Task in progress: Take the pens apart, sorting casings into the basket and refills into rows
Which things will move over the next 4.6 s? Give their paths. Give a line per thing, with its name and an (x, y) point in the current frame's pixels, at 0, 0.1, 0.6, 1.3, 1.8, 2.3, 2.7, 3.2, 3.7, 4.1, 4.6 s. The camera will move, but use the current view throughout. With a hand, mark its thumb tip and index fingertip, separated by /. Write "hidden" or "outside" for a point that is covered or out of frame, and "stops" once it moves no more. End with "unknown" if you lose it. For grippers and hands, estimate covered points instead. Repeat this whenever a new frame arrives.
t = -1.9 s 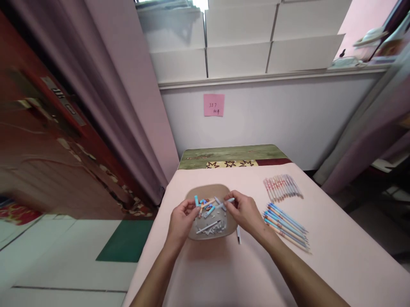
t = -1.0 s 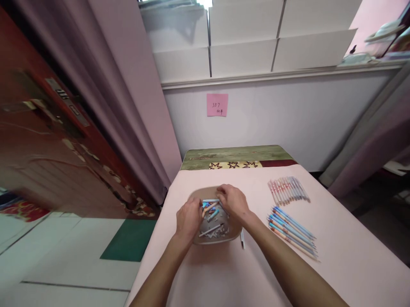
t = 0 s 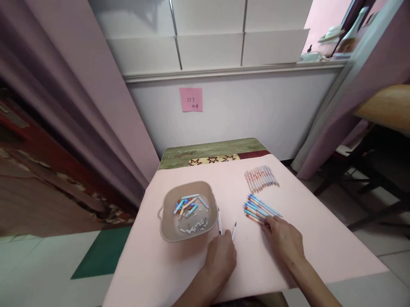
white pen refill: (234, 232) (231, 226) (223, 225) (219, 234) stops
peach pen: (258, 221) (258, 221) (258, 222) (189, 220) (185, 209) (187, 209) (209, 209) (212, 200) (191, 197) stops
orange pen grip section: hidden hidden hidden hidden hidden hidden (185, 216) (171, 202) (176, 203) hidden hidden
lavender pen with turquoise grip: hidden hidden hidden (242, 231) (242, 231) (242, 231) (242, 231) (242, 231) (242, 231) (242, 231) (256, 220)
left hand: (229, 248)/(231, 244) (228, 241)/(229, 236) (233, 247)/(231, 251) (197, 209)/(198, 203) (189, 201)/(192, 201) (186, 200)/(187, 200) (192, 216)/(188, 215) (183, 209)/(179, 200) (179, 207)/(177, 200) (175, 216)/(176, 210) (207, 225)/(211, 224)
right hand: (266, 223)/(268, 228) (268, 225)/(270, 230) (272, 228)/(270, 231) (199, 218)/(203, 223) (196, 211)/(200, 217) (198, 211)/(203, 215) (207, 211)/(210, 209) (212, 201)/(211, 201) (198, 198)/(195, 192) (250, 204)/(251, 206) (265, 225)/(266, 229)

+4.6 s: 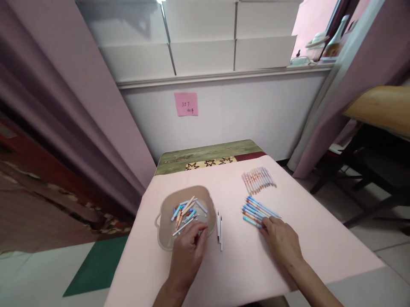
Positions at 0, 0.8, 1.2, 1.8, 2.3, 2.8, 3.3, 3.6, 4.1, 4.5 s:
lavender pen with turquoise grip: (255, 223) (193, 222) (200, 222) (204, 211) (207, 211) (206, 215) (195, 206) (197, 209) hidden hidden
turquoise pen grip section: hidden hidden (182, 208) (179, 217) (186, 222) (177, 219) (170, 213) hidden hidden hidden
peach pen: hidden (256, 231) (256, 231) (256, 231) (256, 231) (256, 231) (256, 231) (256, 231) (256, 231) (258, 222)
left hand: (206, 231)/(210, 230) (199, 210)/(200, 209) (193, 211)/(193, 211) (182, 226)/(183, 223) (188, 227)/(189, 225) (182, 225)/(182, 225) (164, 214)/(165, 207) (153, 225)/(155, 219) (176, 224)/(177, 222) (203, 225)/(205, 223)
right hand: (265, 227)/(266, 231) (207, 221)/(206, 232) (206, 219)/(211, 222) (208, 215)/(208, 213) (211, 209)/(211, 211) (213, 214)/(209, 212) (199, 201)/(196, 194) (253, 214)/(257, 216) (266, 225)/(261, 225) (265, 224)/(260, 225)

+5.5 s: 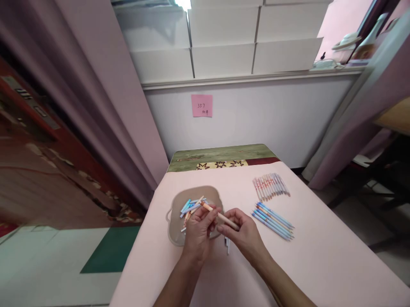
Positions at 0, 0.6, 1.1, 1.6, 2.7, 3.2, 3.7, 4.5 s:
peach pen: (222, 217) (197, 208) (202, 209) (205, 205) hidden hidden hidden hidden
lavender pen with blue grip: (272, 228) (272, 228) (272, 228) hidden (266, 221) (254, 209) (225, 195) (215, 194)
left hand: (218, 211)/(215, 207) (204, 207)/(203, 204) (191, 209)/(189, 212) (184, 215)/(179, 206) (208, 233)/(207, 224) (226, 219)/(223, 212) (226, 191)/(222, 189) (193, 186)/(192, 186)
right hand: (221, 222)/(222, 224) (209, 217)/(213, 221) (215, 219)/(220, 220) (229, 213)/(223, 214) (276, 229)/(276, 229) (261, 216)/(259, 216) (231, 203)/(227, 209) (214, 198)/(219, 198)

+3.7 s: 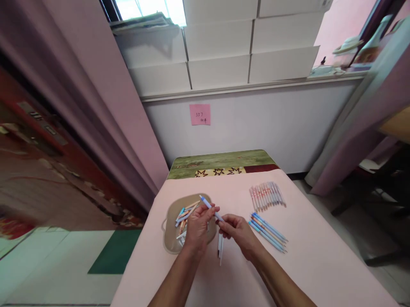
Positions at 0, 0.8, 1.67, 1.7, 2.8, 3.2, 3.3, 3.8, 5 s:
lavender pen with blue grip: (215, 213) (207, 210) hidden hidden hidden hidden hidden hidden hidden
blue pen grip section: hidden (176, 199) (176, 212) (177, 211) hidden hidden hidden hidden hidden
light blue pen: (266, 238) (266, 238) (266, 238) (266, 238) (204, 216) (200, 214) (201, 216) (205, 216) (191, 206)
left hand: (216, 208)/(214, 205) (186, 202)/(186, 200) (174, 216)/(173, 210) (172, 217)/(172, 212) (201, 209)/(200, 207) (194, 207)/(194, 205) (194, 207)/(193, 205) (193, 207)/(192, 205) (178, 215)/(177, 209)
right hand: (220, 221)/(218, 225) (206, 213)/(212, 213) (211, 203)/(212, 202) (218, 205)/(219, 206) (208, 214)/(205, 227) (202, 215)/(205, 224) (200, 219)/(205, 220) (204, 214)/(207, 219) (197, 205)/(198, 202)

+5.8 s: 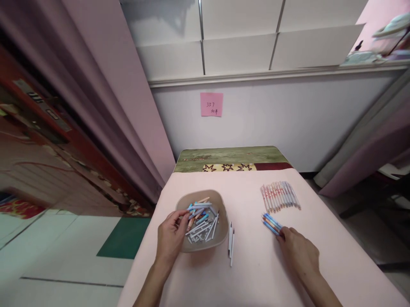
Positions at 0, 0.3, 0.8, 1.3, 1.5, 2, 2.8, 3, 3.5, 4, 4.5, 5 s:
pale blue pen with blue grip: (273, 229) (249, 223) (215, 215) (212, 214) (219, 215) (226, 215) hidden hidden hidden hidden hidden hidden
peach pen: (273, 225) (273, 225) (273, 225) (273, 225) (273, 225) (273, 225) (273, 225) (265, 220) (266, 220) (220, 216) stops
left hand: (190, 216)/(191, 215) (222, 222)/(219, 212) (213, 210)/(211, 208) (211, 209)/(208, 208) (209, 209)/(207, 209) (202, 224)/(204, 219) (176, 218)/(176, 213) (178, 219)/(178, 215) (217, 221)/(215, 215) (217, 210)/(213, 208) (212, 208)/(209, 206) (212, 207)/(209, 205)
right hand: (282, 235)/(283, 240) (249, 224)/(251, 227) (219, 222)/(221, 225) (220, 216)/(222, 222) (220, 218)/(225, 220) (223, 217)/(224, 215) (237, 206)/(237, 204) (267, 222)/(270, 226) (263, 225)/(265, 227) (226, 216)/(221, 232) (222, 214)/(220, 228) (221, 219)/(222, 220)

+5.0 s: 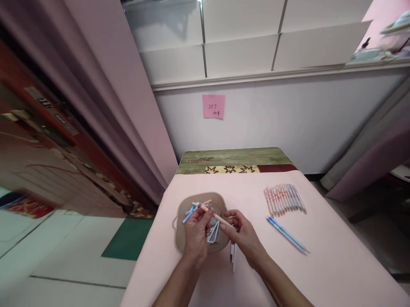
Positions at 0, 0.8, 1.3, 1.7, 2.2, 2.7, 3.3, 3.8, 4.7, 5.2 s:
peach pen: (219, 218) (226, 218) (223, 223) (225, 220) (224, 220) (238, 207) (206, 204) (197, 201) stops
orange pen grip section: hidden (195, 227) (194, 226) (193, 223) (197, 224) (200, 231) (188, 213) hidden hidden hidden
lavender pen with blue grip: (287, 237) (287, 237) (287, 237) (287, 237) (287, 237) (287, 237) (287, 237) (277, 229) (248, 219) (217, 220)
left hand: (213, 210)/(211, 209) (201, 233)/(202, 229) (197, 232)/(194, 214) (201, 232)/(197, 214) (208, 229)/(208, 223) (209, 233)/(212, 236) (188, 213)/(188, 210) (169, 227)/(167, 223) (229, 225)/(226, 216) (215, 214)/(212, 211)
right hand: (223, 223)/(224, 224) (226, 221)/(223, 219) (222, 223)/(220, 221) (223, 223)/(221, 221) (225, 219)/(224, 217) (243, 205)/(242, 206) (210, 206)/(211, 200) (281, 235)/(284, 239) (255, 226)/(255, 232) (220, 224)/(222, 230)

